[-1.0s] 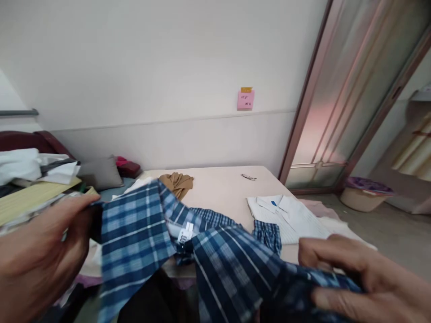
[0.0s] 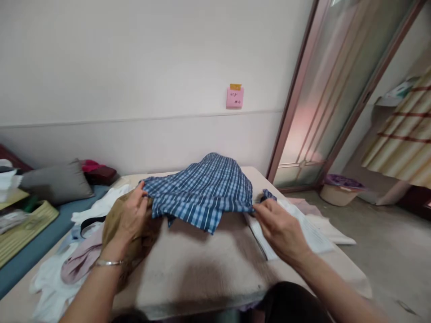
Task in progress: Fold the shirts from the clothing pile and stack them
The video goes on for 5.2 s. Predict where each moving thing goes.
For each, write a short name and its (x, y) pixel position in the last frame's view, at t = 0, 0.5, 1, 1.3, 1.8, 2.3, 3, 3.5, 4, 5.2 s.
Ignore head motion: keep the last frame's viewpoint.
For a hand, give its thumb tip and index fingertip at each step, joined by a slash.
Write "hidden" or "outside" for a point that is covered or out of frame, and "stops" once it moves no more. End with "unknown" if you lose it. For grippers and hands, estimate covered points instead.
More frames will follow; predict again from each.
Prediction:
blue plaid shirt: (205, 188) (207, 216) (205, 222) (207, 222) (207, 222) (205, 220) (198, 219) (195, 221) stops
left hand: (147, 198)/(150, 194) (149, 242)/(155, 241) (166, 259)/(176, 257) (160, 253)/(165, 253) (165, 248)/(162, 248) (231, 281)/(228, 278) (237, 274)/(227, 259) (213, 239)/(219, 252) (200, 243)/(198, 241) (200, 247)/(195, 244)
right hand: (260, 212)/(257, 217) (239, 276)/(237, 278) (202, 283)/(196, 276) (195, 284)/(193, 282) (183, 308)/(190, 289) (259, 211)/(268, 213) (227, 178)/(226, 181) (234, 188)/(238, 190) (240, 184)/(243, 184) (217, 184)/(220, 185)

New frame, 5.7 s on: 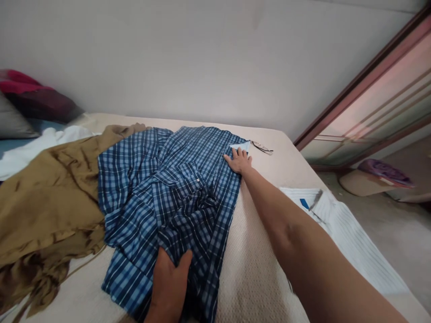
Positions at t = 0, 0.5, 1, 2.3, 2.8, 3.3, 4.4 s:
blue plaid shirt: (181, 199) (179, 204) (176, 199) (177, 208) (179, 204) (180, 202) (177, 204)
left hand: (184, 248)/(176, 236) (187, 251)/(181, 234) (185, 249)/(179, 236) (207, 314)/(212, 311) unknown
right hand: (225, 154)/(233, 149) (164, 187)/(169, 177) (190, 133)/(190, 133) (231, 127)/(220, 121) unknown

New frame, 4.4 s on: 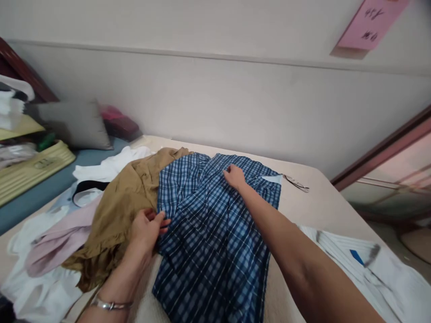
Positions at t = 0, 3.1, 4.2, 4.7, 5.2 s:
blue plaid shirt: (215, 224) (232, 237) (231, 244) (228, 239) (235, 241)
left hand: (162, 208)/(155, 205) (199, 276)/(209, 247) (185, 260)/(192, 237) (168, 260)/(180, 248) (165, 245)/(164, 248)
right hand: (226, 170)/(228, 170) (271, 233)/(272, 238) (325, 191)/(331, 201) unknown

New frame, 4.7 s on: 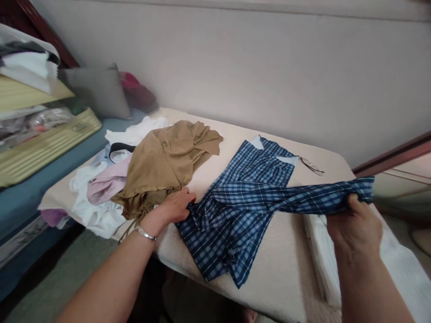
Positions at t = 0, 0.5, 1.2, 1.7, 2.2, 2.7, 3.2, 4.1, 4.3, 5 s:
left hand: (184, 211)/(194, 205) (182, 200)/(181, 203) (179, 196)/(174, 201) (178, 195)/(176, 196) (173, 201)/(173, 202) (169, 199)/(175, 196) (179, 201)/(176, 198) (207, 217)/(202, 212) (202, 229)/(203, 212) (190, 199)/(191, 201)

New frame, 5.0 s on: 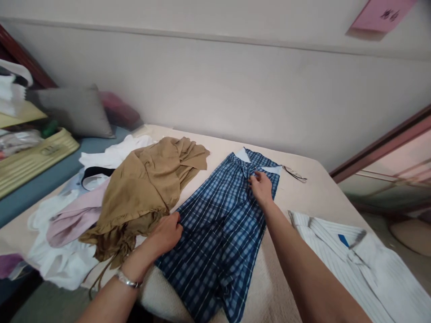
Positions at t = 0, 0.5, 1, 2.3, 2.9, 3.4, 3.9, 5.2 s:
blue plaid shirt: (222, 226) (223, 224) (224, 222) (228, 216) (224, 219) (226, 219) (225, 217) (238, 207)
left hand: (177, 223)/(179, 226) (180, 226)/(179, 224) (195, 232)/(201, 220) (180, 223)/(175, 222) (176, 225)/(176, 221) (176, 225)/(176, 221) (201, 215)/(199, 205) (254, 173)/(248, 166)
right hand: (252, 175)/(253, 171) (246, 171)/(250, 168) (223, 173)/(228, 165) (203, 192)/(202, 192) (242, 168)/(249, 162) (243, 164)/(247, 162) (222, 170)/(227, 164) (262, 164)/(264, 162)

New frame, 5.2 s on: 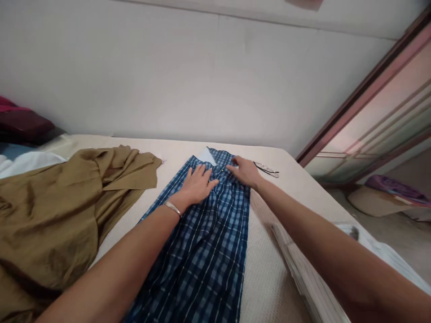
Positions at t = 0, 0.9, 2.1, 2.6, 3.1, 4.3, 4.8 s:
blue plaid shirt: (205, 233) (200, 235) (202, 249) (198, 250) (197, 253) (194, 254) (187, 266)
left hand: (217, 182)/(211, 173) (193, 164)/(197, 166) (189, 172)/(186, 164) (188, 170)/(187, 168) (186, 170)/(184, 170) (195, 166)/(193, 161) (196, 186)/(195, 173)
right hand: (227, 166)/(230, 163) (210, 165)/(210, 163) (207, 159)/(207, 159) (213, 181)/(212, 186) (243, 208)/(235, 209) (199, 203)/(199, 187) (193, 211)/(195, 191)

